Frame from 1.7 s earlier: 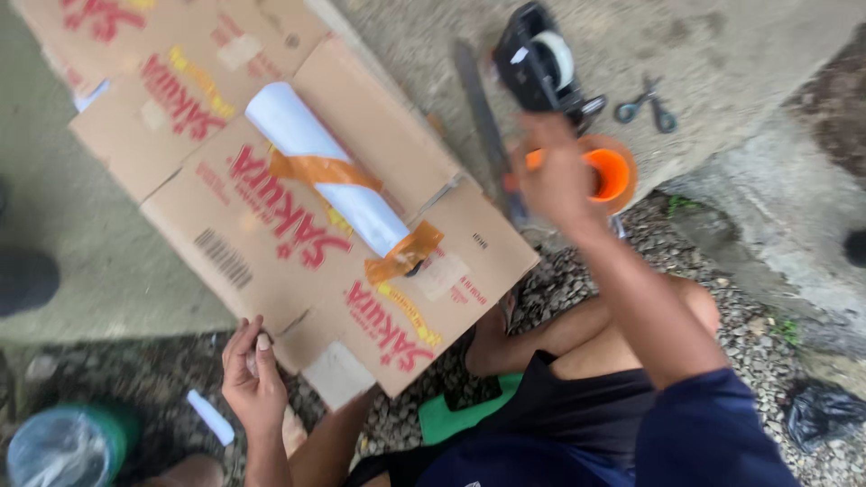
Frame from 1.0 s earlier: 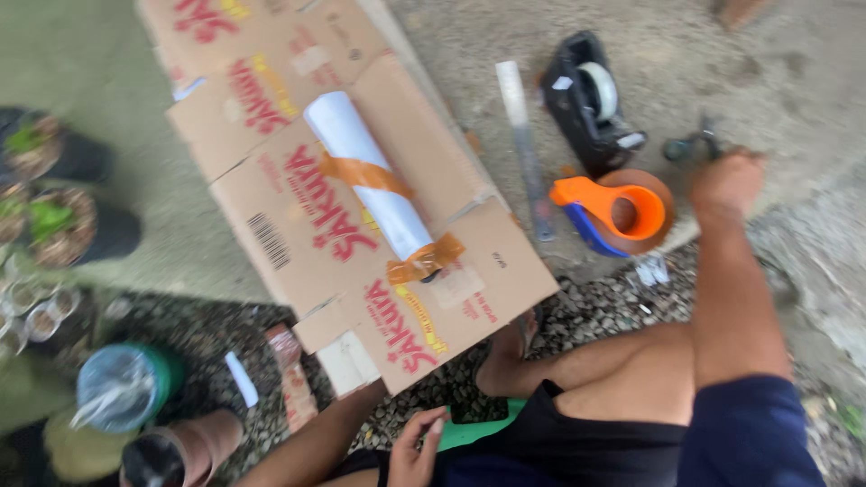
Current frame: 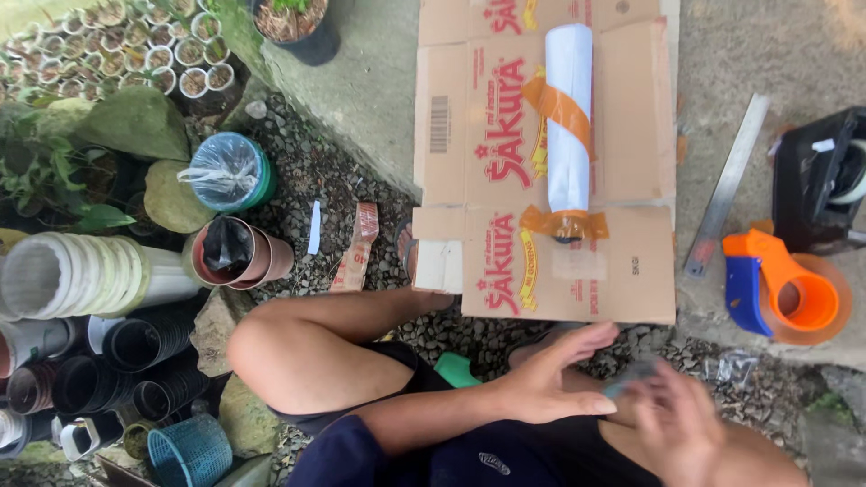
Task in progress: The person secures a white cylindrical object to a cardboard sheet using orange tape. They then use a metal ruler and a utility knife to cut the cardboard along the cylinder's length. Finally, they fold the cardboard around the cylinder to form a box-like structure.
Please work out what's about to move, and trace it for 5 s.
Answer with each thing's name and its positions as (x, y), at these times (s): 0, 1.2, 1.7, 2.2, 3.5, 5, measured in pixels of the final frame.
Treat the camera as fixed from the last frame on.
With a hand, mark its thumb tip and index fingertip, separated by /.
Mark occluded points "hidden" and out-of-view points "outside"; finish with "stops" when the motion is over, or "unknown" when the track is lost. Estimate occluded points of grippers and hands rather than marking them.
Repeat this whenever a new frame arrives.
small grey-handled scissors: (636, 377) (595, 341) (620, 362) hidden (841, 330) hidden
Sakura cardboard sheet with taped white roll: (544, 142) (543, 140) (550, 154) (544, 145) (558, 207) (577, 156)
left hand: (601, 402)/(606, 331) (434, 185)/(426, 174) (420, 162)/(408, 154) (442, 50)/(422, 12) (356, 76)/(351, 80) (425, 231)/(449, 225)
right hand: (636, 398)/(653, 370) (578, 320)/(592, 326) (627, 363)/(643, 355) (652, 334)/(673, 321) (773, 354)/(785, 356) (640, 266)/(643, 253)

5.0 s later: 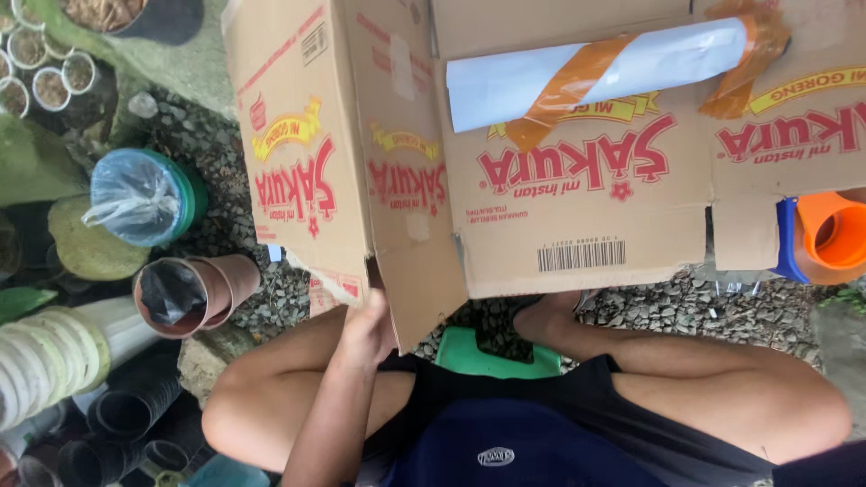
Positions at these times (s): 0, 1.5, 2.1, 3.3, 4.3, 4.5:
small grey-handled scissors: hidden (488, 280) (488, 279) (479, 264) (486, 234) (487, 244)
Sakura cardboard sheet with taped white roll: (555, 142) (539, 145) (556, 156) (545, 153) stops
left hand: (377, 292)/(409, 259) (377, 287)/(382, 263) (373, 294)/(372, 262) (373, 297)/(379, 269) (381, 298)/(389, 276) (379, 284)/(378, 269)
right hand: (651, 266)/(653, 242) (476, 288)/(478, 295) (479, 285)/(478, 294) (467, 274)/(471, 285) (475, 221)/(481, 254) (482, 236)/(484, 266)

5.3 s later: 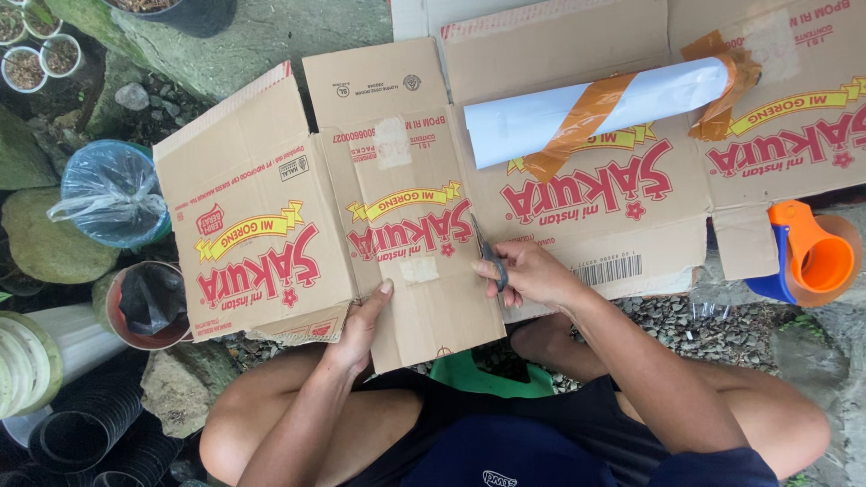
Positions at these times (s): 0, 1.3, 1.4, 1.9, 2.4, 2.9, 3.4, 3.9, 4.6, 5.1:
small grey-handled scissors: (490, 256) (485, 238) (497, 231) (508, 250) (491, 229) (484, 226) (482, 220) (488, 230) (482, 208) (482, 218)
left hand: (387, 286)/(396, 280) (392, 287)/(405, 277) (393, 289)/(408, 282) (395, 290)/(403, 285) (396, 288)/(409, 285) (396, 290)/(406, 281) (396, 290)/(410, 280) (398, 292)/(412, 284) stops
right hand: (476, 263)/(483, 279) (467, 225)/(478, 250) (474, 226)/(486, 238) (509, 237)/(503, 269) (472, 221)/(483, 246) (467, 216)/(477, 243) (461, 208)/(473, 232) (481, 207)/(485, 247) (462, 200)/(475, 224) (475, 190)/(477, 233)

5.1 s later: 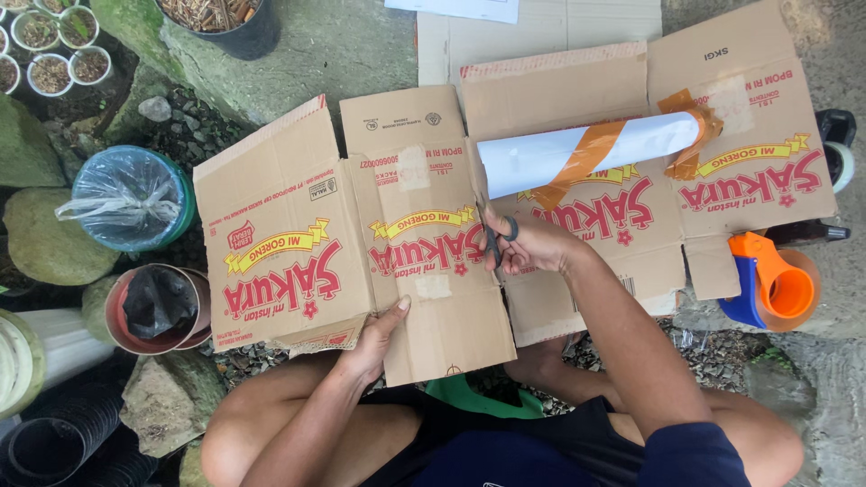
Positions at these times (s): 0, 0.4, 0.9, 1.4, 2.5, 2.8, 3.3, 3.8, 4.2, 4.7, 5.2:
small grey-handled scissors: (491, 233) (487, 219) (492, 227) (492, 212) (488, 208) (487, 202) (489, 195) (483, 192) (490, 195) (487, 175) (487, 172)
Sakura cardboard sheet with taped white roll: (544, 192) (543, 192) (545, 191) (552, 192) (560, 192) (562, 194) (566, 191) (569, 185) (575, 180) (581, 175) (585, 176)
left hand: (405, 302)/(418, 298) (407, 302)/(417, 296) (408, 301)/(418, 297) (411, 304)/(423, 298) (410, 306)/(423, 298) (415, 305)/(425, 296) (414, 299)/(425, 291) (414, 298)/(425, 289) (415, 297)/(428, 288) (421, 294)/(434, 287) (420, 294)/(435, 287)
right hand: (489, 206)/(484, 248) (477, 193)/(481, 234) (484, 198)/(487, 238) (471, 194)/(486, 227) (472, 185)/(485, 228) (465, 176)/(484, 224) (461, 176)/(488, 209) (462, 159)/(481, 208) (467, 167)/(491, 218) (460, 153)/(489, 191) (469, 138)/(483, 193)

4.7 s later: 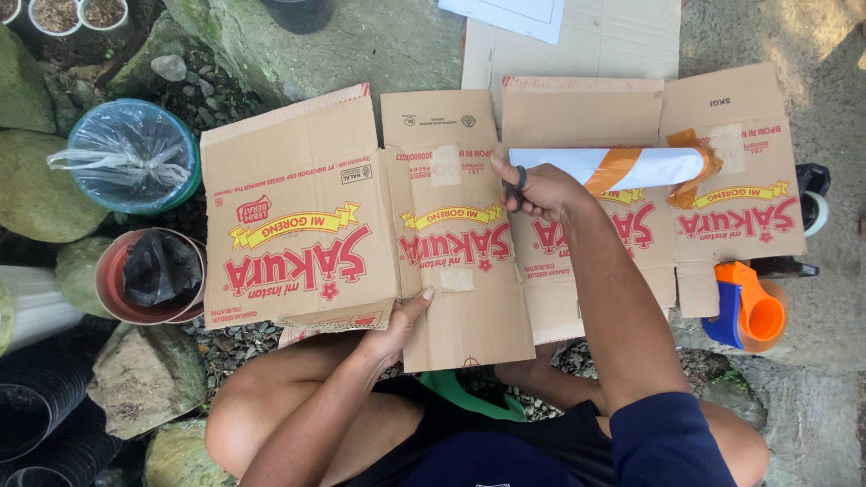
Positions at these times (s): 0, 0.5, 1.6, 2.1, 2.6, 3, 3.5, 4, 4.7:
small grey-handled scissors: (513, 184) (513, 181) (515, 176) (524, 176) (578, 293) (665, 314) (645, 366) (613, 357) (606, 354)
Sakura cardboard sheet with taped white roll: (575, 203) (579, 204) (583, 207) (637, 204) stops
two-panel Sakura cardboard offcut: hidden hidden hidden (384, 239) (391, 240) (606, 96) outside outside outside
left hand: (430, 291)/(437, 287) (430, 290)/(440, 286) (430, 295)/(440, 290) (432, 299)/(447, 295) (444, 338)/(449, 326) (563, 220)/(558, 195) outside outside outside
right hand: (493, 159)/(509, 200) (505, 146)/(503, 201) (507, 145)/(511, 195) (504, 148)/(517, 187) (561, 316)/(566, 273) (663, 315)/(654, 294) (645, 347)/(645, 337) (600, 351)/(615, 326) (600, 354)/(610, 336)

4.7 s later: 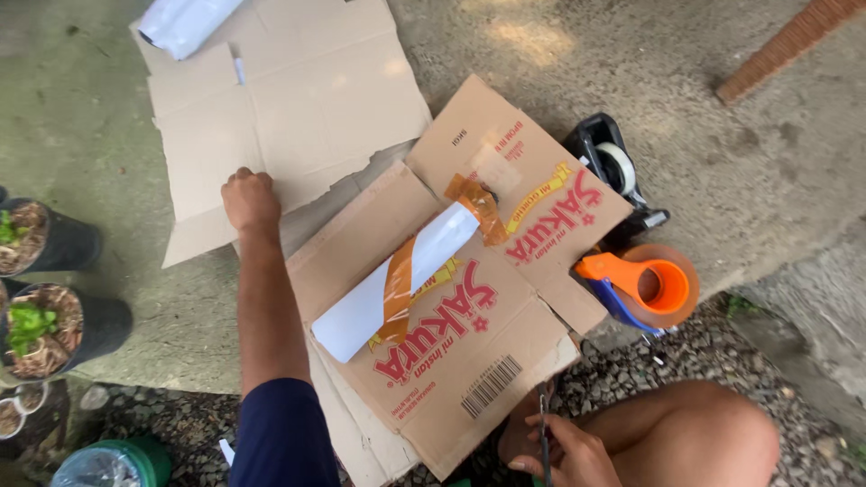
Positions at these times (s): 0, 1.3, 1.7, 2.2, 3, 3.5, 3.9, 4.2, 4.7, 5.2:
small grey-handled scissors: (544, 436) (199, 305) (163, 318) stops
Sakura cardboard sheet with taped white roll: (453, 271) (457, 300) (436, 287) (456, 302) (434, 370) (404, 370) (407, 353) (398, 358) (384, 323) (382, 324)
two-panel Sakura cardboard offcut: (284, 115) (267, 187) (267, 187) (267, 187) (267, 187) (267, 187) hidden hidden hidden hidden
left hand: (263, 191)/(267, 186) (196, 329)/(161, 313) outside outside (297, 456)/(301, 418) outside/(273, 453) outside outside (310, 446)/(315, 427) (280, 457)/(294, 437)
right hand: (518, 462)/(533, 420) (531, 196)/(541, 162) (511, 169)/(524, 152) (544, 207)/(549, 197) outside outside outside/(497, 481) outside (470, 462)/(463, 439) (536, 425)/(536, 415)

